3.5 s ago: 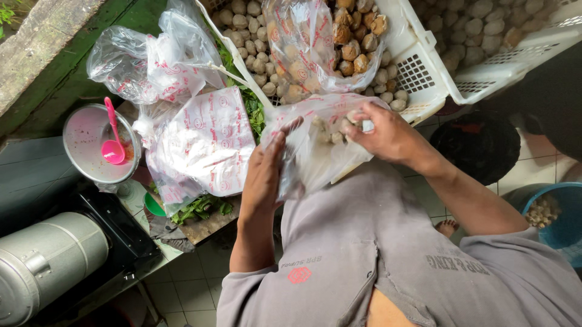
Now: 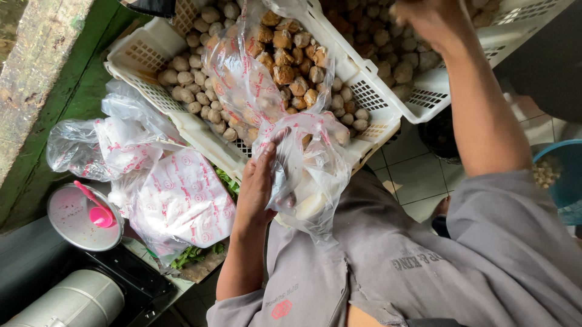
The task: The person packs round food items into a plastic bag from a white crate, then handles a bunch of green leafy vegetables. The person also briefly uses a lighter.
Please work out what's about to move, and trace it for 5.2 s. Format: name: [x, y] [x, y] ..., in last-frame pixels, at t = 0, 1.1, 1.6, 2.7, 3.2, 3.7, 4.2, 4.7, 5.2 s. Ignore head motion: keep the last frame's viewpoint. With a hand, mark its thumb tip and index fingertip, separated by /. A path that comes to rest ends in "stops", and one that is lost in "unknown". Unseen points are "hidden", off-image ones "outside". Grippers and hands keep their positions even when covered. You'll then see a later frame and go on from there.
clear plastic bag with red print: [307, 173] [300, 172] [302, 172] [298, 173] [295, 177] [285, 194] [276, 187] stops
left hand: [270, 146]/[287, 136] [257, 151]/[272, 139] [262, 149]/[277, 137] [254, 149]/[268, 134] [245, 157]/[261, 141] [237, 181]/[254, 160] [226, 172]/[241, 152] [221, 176]/[236, 156] [216, 178]/[228, 156]
right hand: [387, 15]/[390, 11] [391, 4]/outside [389, 13]/outside [388, 22]/[387, 12] [304, 141]/[296, 131] [339, 103]/[336, 92] [319, 146]/[315, 130] [335, 118]/[336, 109] [361, 76]/[363, 71]

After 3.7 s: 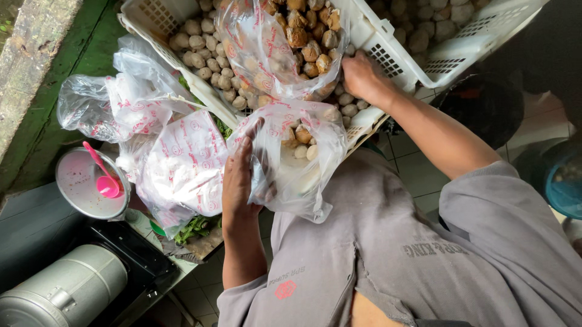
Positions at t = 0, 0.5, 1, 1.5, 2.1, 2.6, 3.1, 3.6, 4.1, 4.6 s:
clear plastic bag with red print: [294, 156] [286, 151] [286, 151] [284, 153] [286, 151] [297, 144] [317, 129] [306, 129] [326, 130] [332, 129]
left hand: [246, 138]/[263, 122] [236, 131]/[250, 115] [230, 135]/[245, 120] [225, 137]/[238, 119] [230, 133]/[244, 117] [244, 126]/[260, 108] [268, 142]/[284, 126] [264, 161]/[265, 144] [278, 159]/[282, 147] [276, 158]/[286, 143]
right hand: [350, 80]/[347, 68] [330, 111]/[326, 97] [346, 95]/[347, 86] [376, 38]/[379, 33] [413, 52]/[421, 36] [307, 133]/[293, 115] [327, 120]/[316, 78] [268, 114]/[266, 98] [119, 139]/[102, 134] unknown

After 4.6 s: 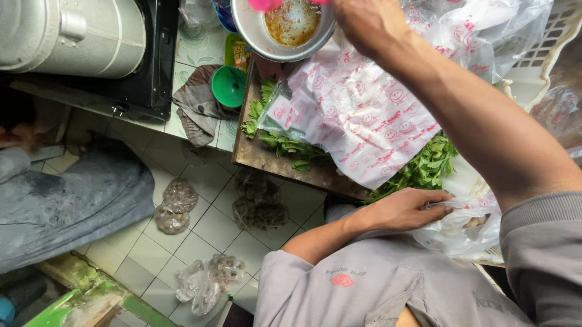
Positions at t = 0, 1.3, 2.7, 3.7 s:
clear plastic bag with red print: [464, 223] [451, 195] [458, 212] [449, 221]
pink plastic spoon: hidden [494, 217] [259, 10] [259, 10]
left hand: [448, 211]/[455, 205] [478, 155]/[481, 162] [483, 200]/[490, 204] [402, 201]/[400, 187]

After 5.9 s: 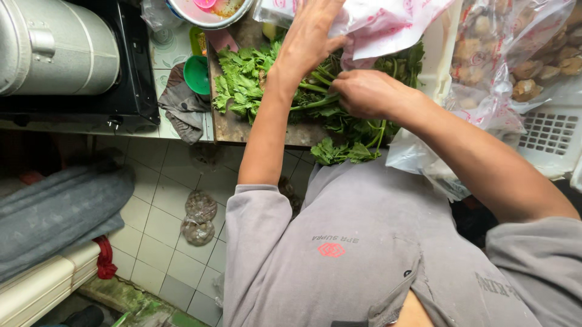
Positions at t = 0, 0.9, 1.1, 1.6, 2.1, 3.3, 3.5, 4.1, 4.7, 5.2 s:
pack of white plastic bags with red print: [364, 20] [350, 7] stops
bunch of leafy celery: [316, 98] [326, 89] [329, 91] [332, 93] [332, 97] [331, 92] [325, 92] [329, 96] stops
left hand: [342, 36]/outside [325, 89]/[309, 94] [329, 70]/[319, 61] [336, 70]/[326, 49] [353, 77]/[348, 71] [331, 92]/[327, 86] [330, 112]/[333, 98] [326, 96]/[318, 78] [331, 92]/[322, 79] [324, 93]/[317, 76]
right hand: [349, 94]/[343, 88] [376, 53]/[372, 50] [373, 61]/[372, 55] [422, 15]/[426, 30] [371, 75]/[362, 54] [385, 69]/[390, 59] [341, 85]/[356, 77] [365, 71]/[369, 75] [361, 77]/[365, 70] [363, 72]/[373, 70]

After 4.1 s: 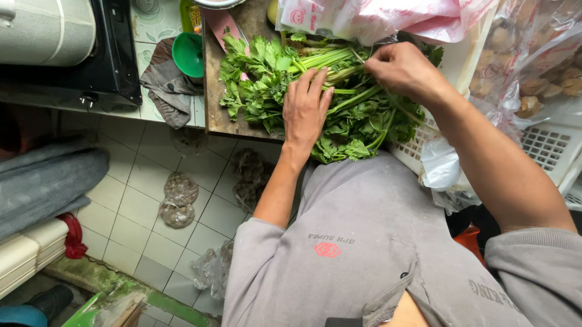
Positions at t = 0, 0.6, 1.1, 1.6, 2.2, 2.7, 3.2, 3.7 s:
bunch of leafy celery: [335, 91] [338, 90] [337, 89] [337, 91] [360, 91] [408, 109] stops
single leafy celery stalk: hidden hidden hidden hidden [483, 96] outside outside [524, 134]
left hand: [330, 90]/[323, 70] [334, 85]/[325, 71] [326, 85]/[321, 68] [336, 79]/[327, 71] [344, 63]/[333, 35] outside outside [532, 240]/outside
right hand: [371, 66]/[373, 71] [367, 73]/[371, 65] [370, 68]/[379, 66] [353, 71]/[366, 69] outside/[526, 7] outside [420, 106]/[445, 89] outside/[573, 97]

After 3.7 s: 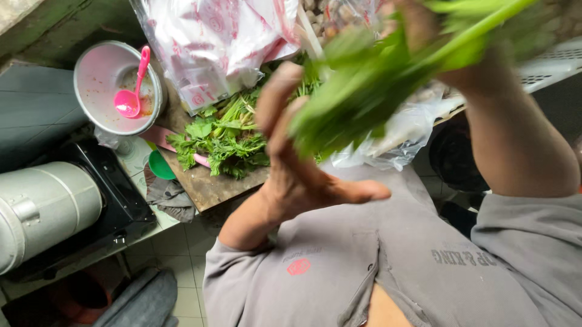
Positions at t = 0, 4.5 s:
left hand: [380, 169]/[317, 95] [367, 83]/[364, 73]
right hand: [406, 25]/[395, 30] outside

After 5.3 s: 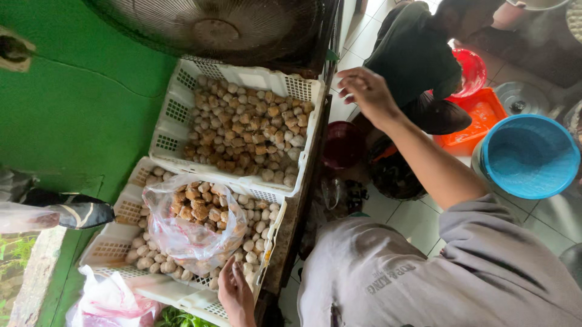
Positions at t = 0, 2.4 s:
right hand: [346, 80]/[340, 78] outside

